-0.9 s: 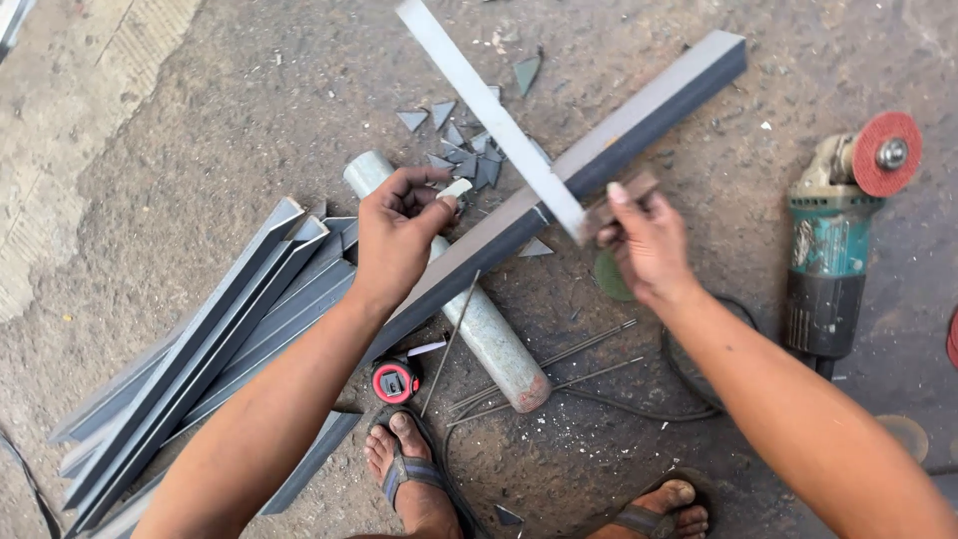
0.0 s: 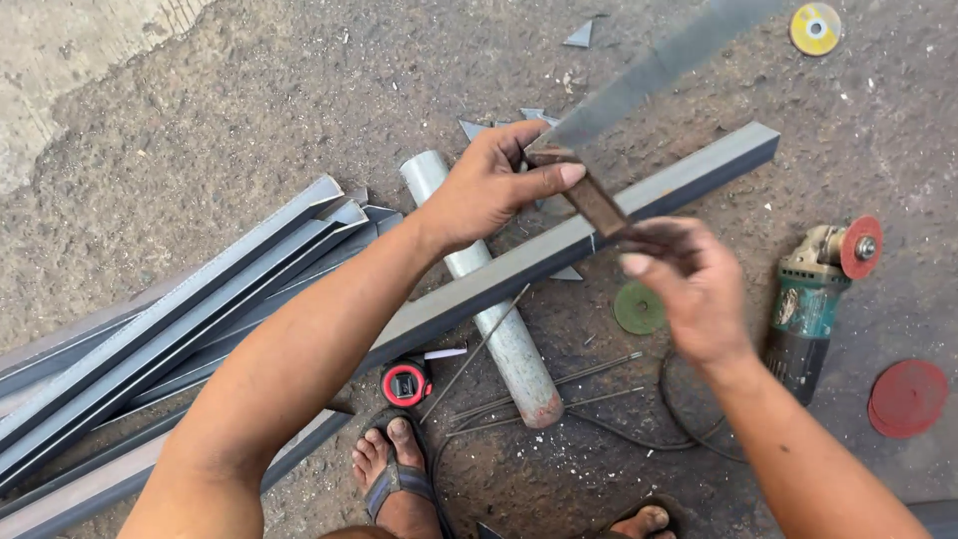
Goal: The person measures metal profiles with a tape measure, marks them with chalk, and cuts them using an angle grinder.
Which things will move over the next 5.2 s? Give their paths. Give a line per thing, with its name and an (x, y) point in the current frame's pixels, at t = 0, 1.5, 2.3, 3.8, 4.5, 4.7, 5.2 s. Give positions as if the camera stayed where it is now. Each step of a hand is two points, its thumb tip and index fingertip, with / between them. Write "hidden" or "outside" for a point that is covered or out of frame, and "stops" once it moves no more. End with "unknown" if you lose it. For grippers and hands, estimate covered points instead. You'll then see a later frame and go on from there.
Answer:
metal try square with brown handle: (621, 97) (637, 312) (644, 318) (625, 332) (639, 322) stops
small white chalk piece: hidden (673, 275) (688, 259) (714, 228) (627, 178) (613, 182) (584, 194)
left hand: (594, 179)/(584, 173) (552, 213)/(552, 194) (564, 255)/(582, 213) (573, 253)/(587, 217) (564, 257)/(583, 217) (562, 257)/(581, 217) (563, 257)/(576, 223)
right hand: (626, 257)/(642, 228) (672, 278)/(661, 270) (688, 263)/(682, 253) (724, 240)/(709, 222) (630, 196)/(622, 159) (612, 192)/(607, 171) (594, 193)/(587, 195)

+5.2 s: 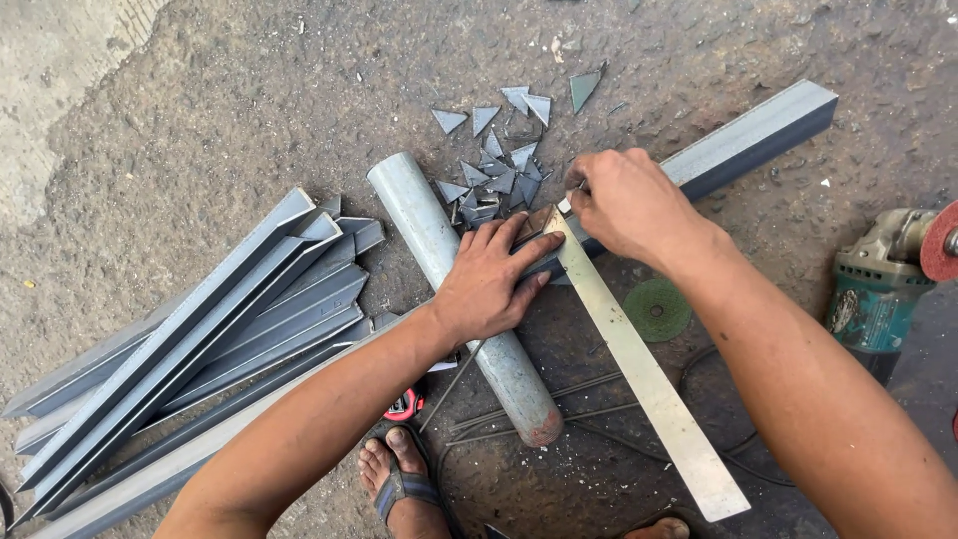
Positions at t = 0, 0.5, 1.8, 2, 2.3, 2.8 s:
small white chalk piece: (567, 204) hidden hidden hidden hidden (698, 343)
left hand: (545, 278)/(560, 236) (546, 277)/(560, 237) (541, 278)/(557, 238) (542, 278)/(555, 240) (541, 278)/(555, 239) (552, 270)/(544, 209)
right hand: (577, 203)/(572, 202) (562, 207)/(577, 218) (562, 214)/(582, 222) (560, 214)/(579, 223) (559, 220)/(573, 220) (706, 352)/(701, 354)

